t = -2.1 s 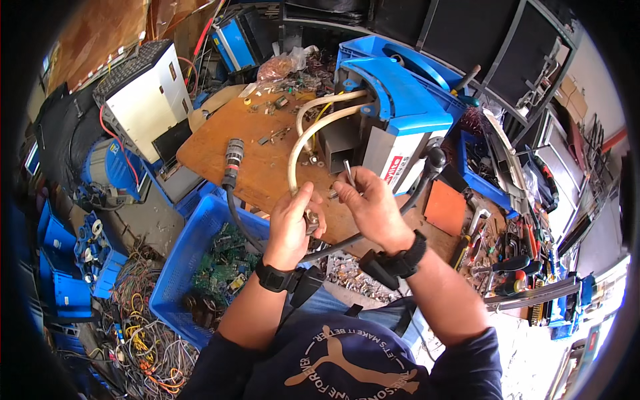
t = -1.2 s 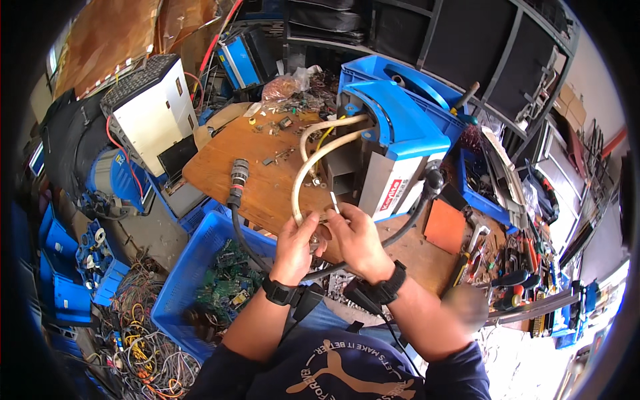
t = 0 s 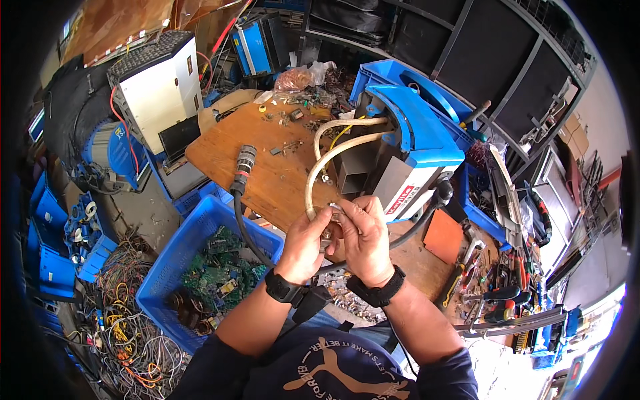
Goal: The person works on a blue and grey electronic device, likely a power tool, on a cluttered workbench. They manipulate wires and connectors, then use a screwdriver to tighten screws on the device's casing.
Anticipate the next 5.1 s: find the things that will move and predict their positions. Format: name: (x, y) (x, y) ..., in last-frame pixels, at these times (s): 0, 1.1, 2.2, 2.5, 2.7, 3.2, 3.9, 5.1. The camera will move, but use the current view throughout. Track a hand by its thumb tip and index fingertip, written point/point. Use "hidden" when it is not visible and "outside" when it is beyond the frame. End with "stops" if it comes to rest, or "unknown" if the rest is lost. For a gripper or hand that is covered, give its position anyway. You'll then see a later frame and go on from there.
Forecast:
metal T-handle socket wrench: (338, 210) (337, 208) (345, 211) (424, 233) (423, 254) (430, 252) stops
small metal terminal clamp: (326, 238) (325, 241) (320, 238) (307, 240) (315, 237) stops
left hand: (323, 209)/(335, 216) (326, 212)/(336, 227) (319, 206)/(334, 224) (308, 205)/(316, 227) (301, 203)/(325, 225) (306, 209)/(327, 229) (303, 206)/(318, 225) (308, 206)/(317, 226)
right hand: (341, 216)/(334, 206) (336, 216)/(327, 204) (338, 222)/(336, 219) (418, 242)/(416, 238) (426, 258)/(425, 258) (348, 241)/(354, 237) (324, 234)/(333, 231) (326, 238)/(333, 232)

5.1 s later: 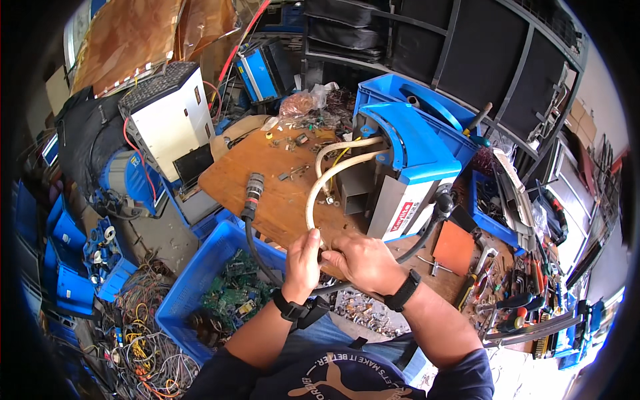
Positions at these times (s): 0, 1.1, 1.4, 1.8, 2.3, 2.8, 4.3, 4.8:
cream cable with ring terminal: (325, 177) (324, 179) (327, 179) (326, 178) (324, 178) (323, 174) (326, 160) (326, 160)
small metal terminal clamp: (321, 256) (321, 255) (325, 258) (323, 255) (322, 255) (315, 245) (268, 250) (251, 243)
left hand: (312, 229)/(322, 247) (311, 231)/(319, 248) (318, 231)/(325, 249) (316, 229)/(324, 247) (320, 230)/(325, 247) (312, 219)/(318, 236) (276, 255)/(266, 232) (243, 240)/(255, 219)
right hand: (331, 258)/(338, 252) (331, 256)/(340, 253) (333, 255)/(345, 253) (333, 247)/(344, 253) (338, 253)/(341, 250) (352, 260)/(352, 254) (336, 286)/(339, 281) (308, 220)/(310, 206)

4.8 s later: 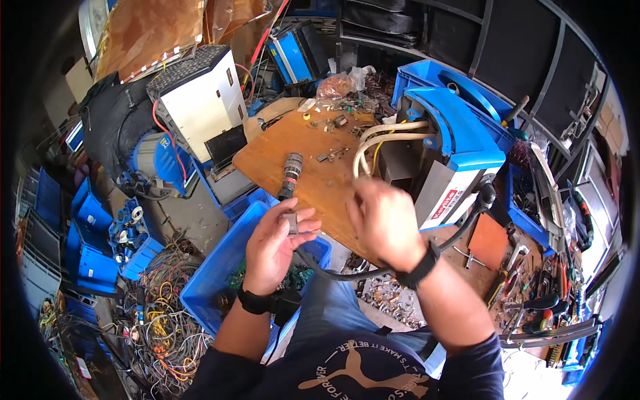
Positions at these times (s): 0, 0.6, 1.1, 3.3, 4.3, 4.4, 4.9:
small metal terminal clamp: (290, 224) (388, 253) (430, 268) (451, 279) (490, 186) hidden hidden
left hand: (282, 221)/(294, 200) (379, 241)/(405, 226) (421, 278)/(425, 267) (409, 292)/(413, 286) (319, 230)/(324, 227) (318, 183)/(325, 180) (350, 164)/(360, 167)
right hand: (352, 202)/(354, 187) (387, 269)/(405, 239) (430, 280)/(449, 259) (445, 288)/(460, 270) (498, 170)/(498, 165) (516, 179)/(517, 172) (493, 280)/(493, 275)

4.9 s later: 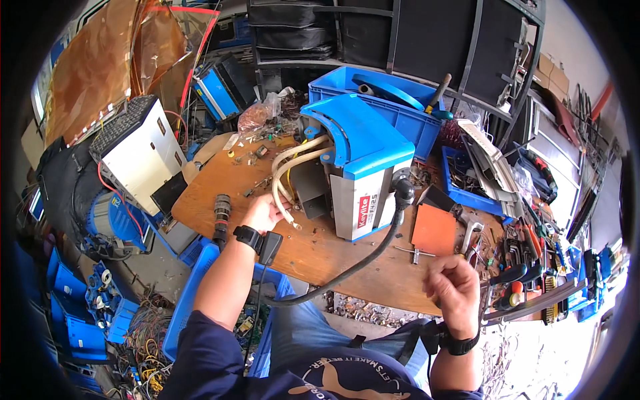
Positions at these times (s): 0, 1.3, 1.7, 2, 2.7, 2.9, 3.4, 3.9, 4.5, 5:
cream cable joined to yellow wire: (281, 157) (261, 160) (278, 172) (282, 174) (284, 178) (286, 178) (282, 175) (278, 174) (284, 169) (282, 168)
small metal terminal clamp: (291, 206) (253, 229) (301, 239) (307, 244) (296, 255) (296, 258) (308, 257) (303, 245) (293, 245) (299, 242)
left hand: (276, 192)/(287, 192) (247, 207)/(256, 206) (292, 228)/(295, 224) (280, 220)/(291, 220) (284, 226)/(288, 222) (281, 225)/(283, 226) (283, 214)/(287, 213) (291, 222)/(297, 219) (270, 221)/(286, 221) (282, 219)/(293, 221)
right hand: (432, 276)/(432, 270) (314, 275)/(319, 266) (296, 251)/(305, 249) (299, 252)/(311, 257) (294, 263)/(308, 261) (294, 265)/(307, 263) (301, 262)/(314, 261) (306, 266)/(313, 258) (424, 247)/(421, 246) (414, 244)/(415, 244)

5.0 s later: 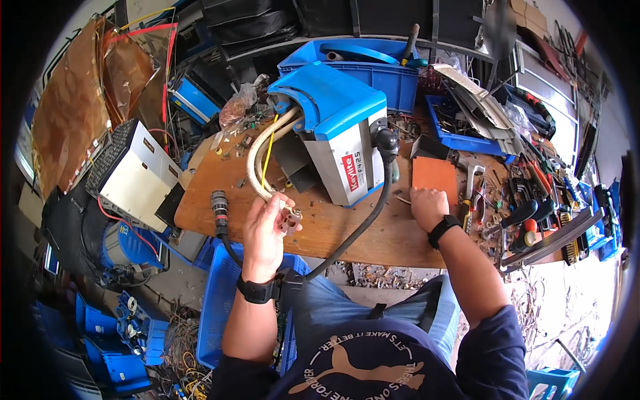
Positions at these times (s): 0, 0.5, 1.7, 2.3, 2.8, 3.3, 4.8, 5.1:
metal T-handle socket wrench: (412, 204) (424, 199) (286, 197) (265, 196) (249, 237) (272, 212) (293, 211) (289, 212)
small metal terminal clamp: (291, 216) (287, 223) (283, 215) hidden hidden (270, 224) (283, 230) (284, 227)
left hand: (271, 198)/(283, 198) (270, 198)/(281, 206) (261, 194)/(278, 202) (257, 189)/(268, 202) (256, 195)/(267, 210) (256, 192)/(272, 204) (263, 190)/(279, 206) (263, 191)/(279, 207)
right hand: (417, 199)/(419, 200) (423, 207)/(421, 203) (287, 203)/(295, 202) (265, 202)/(282, 201) (273, 235)/(271, 226) (277, 238)/(278, 235) (314, 219)/(302, 206) (289, 188)/(293, 188)

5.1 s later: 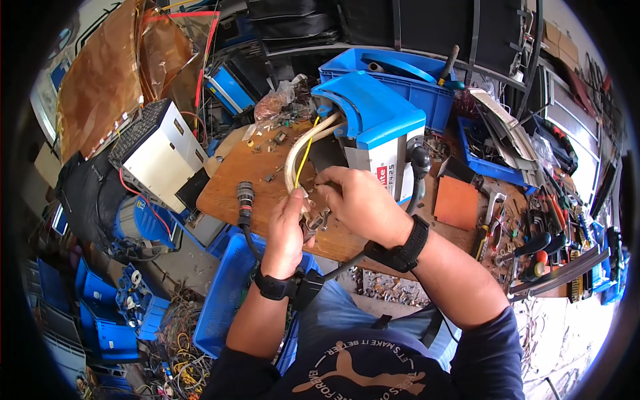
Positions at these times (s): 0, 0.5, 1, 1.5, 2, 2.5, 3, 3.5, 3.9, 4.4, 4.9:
metal T-handle socket wrench: (324, 212) (307, 214) (385, 260) (449, 295) (570, 284) hidden hidden hidden hidden hidden hidden
small metal terminal clamp: (311, 226) (306, 228) (296, 224) (286, 221) (282, 218) (279, 216) (302, 218) (303, 211) (307, 220) hidden hidden
left hand: (296, 189)/(309, 206) (294, 188)/(309, 202) (286, 190)/(299, 198) (275, 190)/(284, 206) (284, 192)/(282, 205) (273, 181)/(278, 199) (291, 191)/(296, 202) (285, 181)/(301, 198) (294, 188)/(305, 203) (309, 190)/(318, 208) (313, 193)/(322, 207)
right hand: (323, 189)/(326, 190) (324, 230)/(309, 220) (321, 241)/(310, 220) (449, 311)/(441, 308) (565, 286)/(562, 292) (560, 245)/(558, 245) unknown

